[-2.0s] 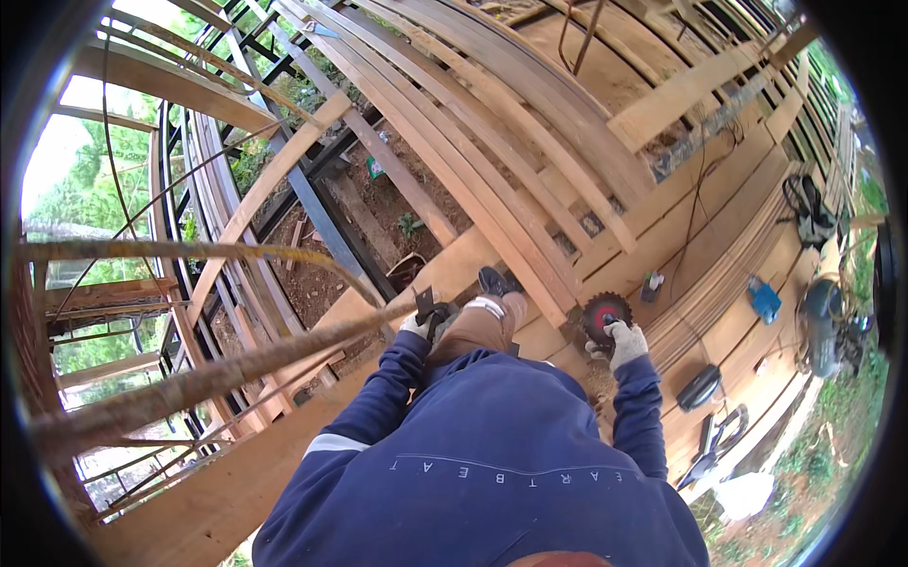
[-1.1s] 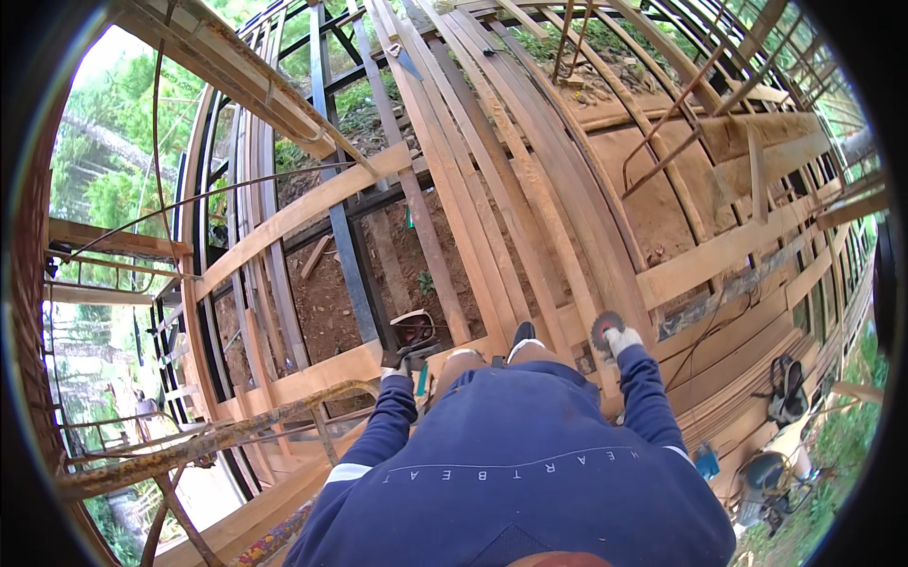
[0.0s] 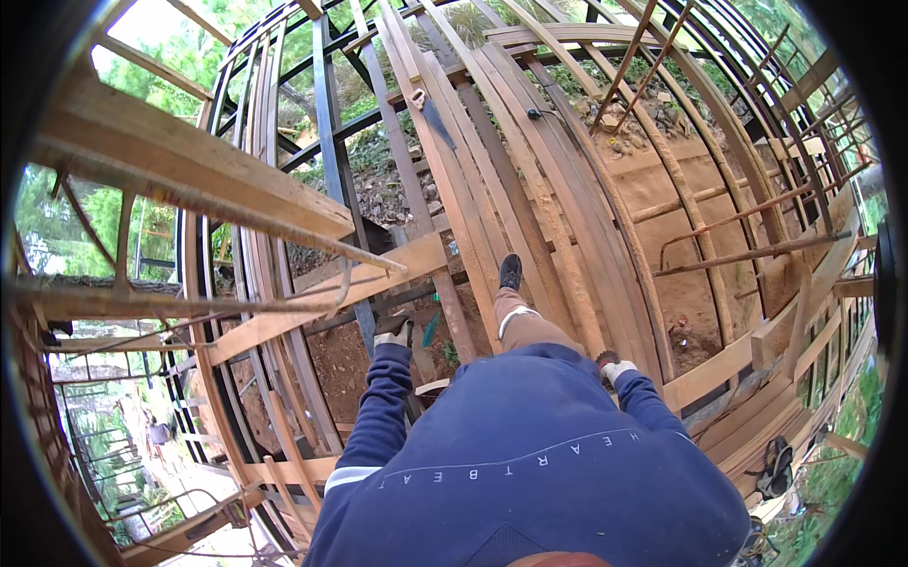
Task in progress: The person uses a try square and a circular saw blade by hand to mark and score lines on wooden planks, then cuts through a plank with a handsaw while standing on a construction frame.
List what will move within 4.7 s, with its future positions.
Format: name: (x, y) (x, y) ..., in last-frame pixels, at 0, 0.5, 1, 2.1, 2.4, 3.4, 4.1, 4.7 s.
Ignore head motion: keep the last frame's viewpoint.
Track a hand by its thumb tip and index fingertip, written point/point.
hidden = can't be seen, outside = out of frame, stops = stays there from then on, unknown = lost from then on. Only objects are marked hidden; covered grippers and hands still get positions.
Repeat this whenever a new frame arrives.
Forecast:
try square with teal handle: (410, 326) (370, 285) (362, 206) (383, 94) (419, 74) (414, 68) (452, 51) (458, 39)
circular saw blade with red center: (607, 364) (578, 222) (541, 200) (509, 154) (481, 217) (476, 181) (472, 146) (490, 105)
left hand: (407, 321)/(405, 313) (374, 279)/(369, 281) (363, 205)/(362, 208) (385, 86)/(382, 93) (416, 70)/(420, 69) (416, 62)/(416, 64) (456, 45)/(456, 48) (458, 34)/(463, 38)
right hand: (604, 371)/(606, 374) (577, 221)/(585, 229) (537, 194)/(548, 207) (504, 150)/(502, 165) (479, 209)/(478, 226) (472, 174)/(468, 188) (473, 138)/(468, 158) (483, 99)/(483, 110)

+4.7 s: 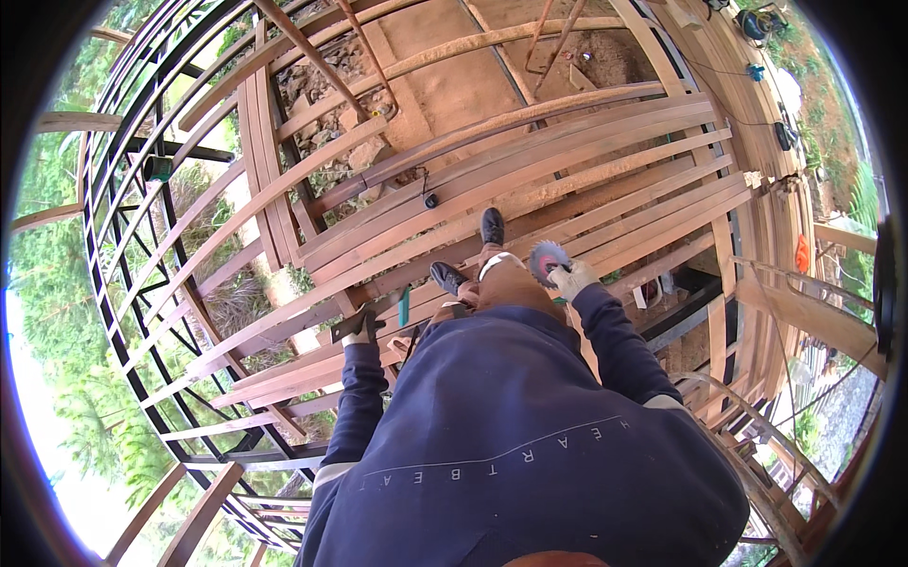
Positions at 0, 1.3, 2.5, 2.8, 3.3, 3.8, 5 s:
try square with teal handle: (376, 312) (478, 248) (476, 167) (462, 165) (439, 153) (466, 143) (485, 172)
circular saw blade with red center: (549, 262) (542, 248) (527, 197) (533, 204) (544, 187) (523, 171) (514, 210)
narrow sawdust-covered wooden plank: (454, 227) (454, 227) (520, 203) (514, 209) (498, 217) stops
left hand: (369, 313)/(369, 305) (444, 228)/(463, 232) (487, 171)/(485, 174) (470, 168)/(473, 168) (455, 156)/(455, 147) (487, 156)/(505, 154) (468, 155)/(464, 145)
right hand: (551, 273)/(552, 271) (546, 254)/(543, 258) (530, 197)/(534, 195) (535, 204)/(539, 202) (550, 191)/(552, 190) (529, 183)/(524, 178) (517, 213)/(513, 212)

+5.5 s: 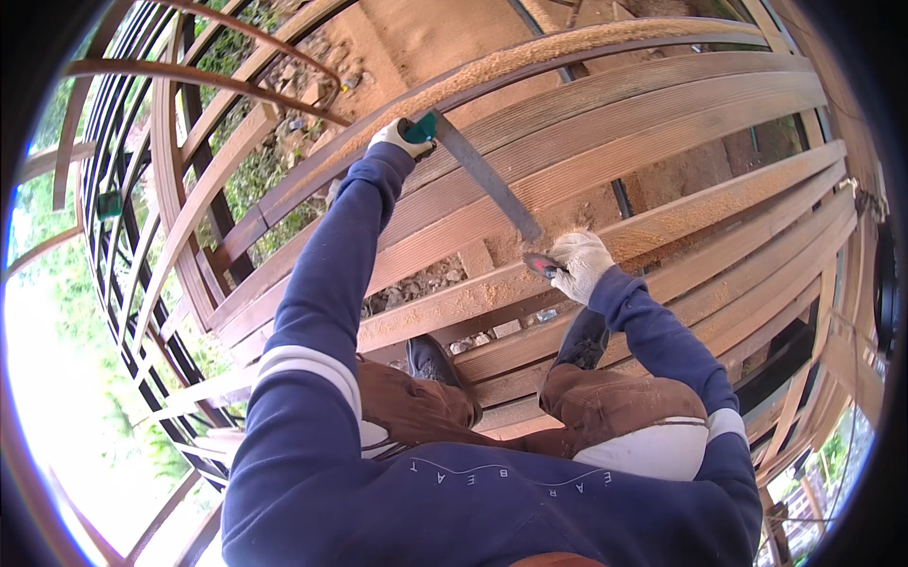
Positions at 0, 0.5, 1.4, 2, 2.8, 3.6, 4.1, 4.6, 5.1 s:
try square with teal handle: (475, 166) (369, 157) (401, 141) (442, 202) (469, 172) (474, 177) stops
circular saw blade with red center: (543, 265) (491, 266) (494, 307) (619, 219) (508, 250) stops
narrow sawdust-covered wooden plank: (497, 289) (497, 289) (477, 334) (514, 303) stops
left hand: (432, 144)/(410, 128) (291, 187)/(285, 187) (306, 183)/(302, 178) (392, 162)/(391, 137) (438, 126)/(431, 127) (447, 136)/(441, 129) (446, 135)/(441, 127) (449, 137)/(442, 130) (454, 147)/(442, 128)
right hand: (556, 273)/(553, 259) (499, 271)/(478, 260) (502, 310)/(492, 297) (629, 230)/(621, 222) (513, 248)/(509, 250) stops

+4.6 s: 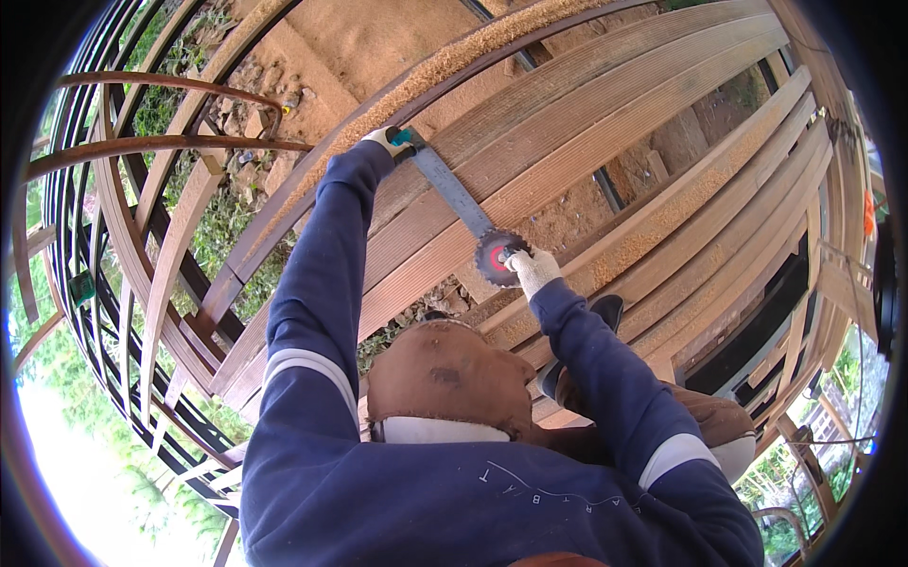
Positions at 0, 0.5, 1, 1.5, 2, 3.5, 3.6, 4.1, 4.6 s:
try square with teal handle: (448, 187) (451, 188) (451, 191) (459, 200) (459, 196) (461, 203) (465, 203) stops
circular saw blade with red center: (502, 258) (502, 256) (500, 257) (532, 230) (474, 277) (467, 299) (472, 306) (502, 163) (453, 126)
left hand: (413, 149)/(404, 142) (420, 159)/(403, 139) (420, 164)/(393, 123) (425, 170)/(394, 119) (432, 172)/(409, 133) (445, 193)/(409, 137) stops
right hand: (509, 256)/(503, 256) (509, 254)/(502, 255) (508, 255)/(501, 257) (543, 233)/(534, 234) (481, 273)/(476, 275) (463, 294)/(464, 292) (469, 310)/(472, 299) (506, 183)/(500, 172) (457, 139)/(462, 130)

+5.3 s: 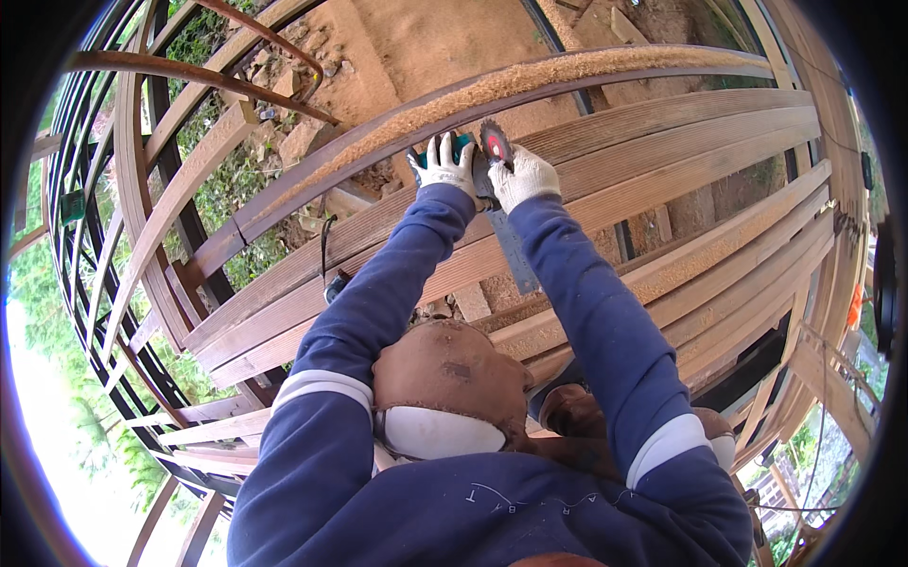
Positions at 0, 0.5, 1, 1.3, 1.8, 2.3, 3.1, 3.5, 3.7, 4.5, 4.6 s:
try square with teal handle: (502, 230) (505, 230) (503, 229) (501, 228) (501, 223) (503, 224) (505, 226) (503, 228) (497, 215) (719, 222) (740, 261)
circular saw blade with red center: (497, 146) (496, 152) (503, 166) (508, 176) (520, 208) (521, 197) (533, 250) (578, 252) (588, 248) (700, 251) (701, 282)
right hand: (496, 161)/(503, 152) (501, 168)/(508, 166) (506, 185)/(515, 182) (512, 196)/(519, 192) (524, 227)/(531, 224) (524, 215)/(532, 212) (541, 268)/(545, 265) (575, 271)/(570, 273) (585, 267)/(580, 265) (696, 280)/(689, 278) (694, 304)/(683, 302)

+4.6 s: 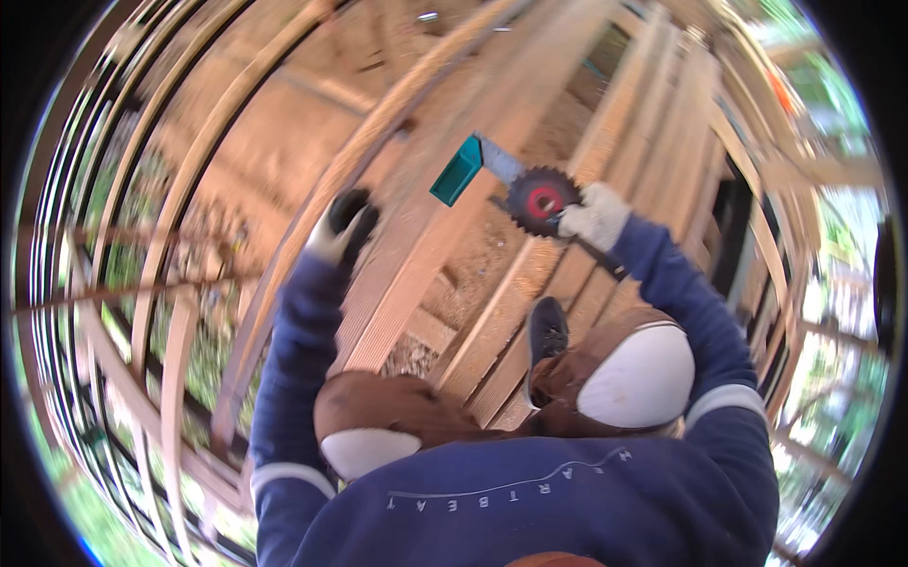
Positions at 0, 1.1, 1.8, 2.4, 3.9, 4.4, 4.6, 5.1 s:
try square with teal handle: (498, 163) (644, 223) hidden hidden (667, 215) (667, 215) (667, 215) hidden
circular saw blade with red center: (543, 201) (646, 252) (659, 265) hidden hidden hidden hidden hidden
left hand: (371, 211)/(371, 196) (323, 281)/(323, 271) (401, 416)/(399, 418) (427, 485)/(417, 507) (388, 428)/(368, 440) (376, 392)/(355, 401) (373, 390)/(353, 398) (364, 393)/(348, 403)
right hand: (563, 222)/(557, 227) (643, 260)/(645, 270) (601, 188)/(593, 172) (508, 262)/(509, 253) (544, 244)/(546, 237) (539, 236)/(546, 226) (544, 232)/(552, 223) (531, 228)/(536, 222)

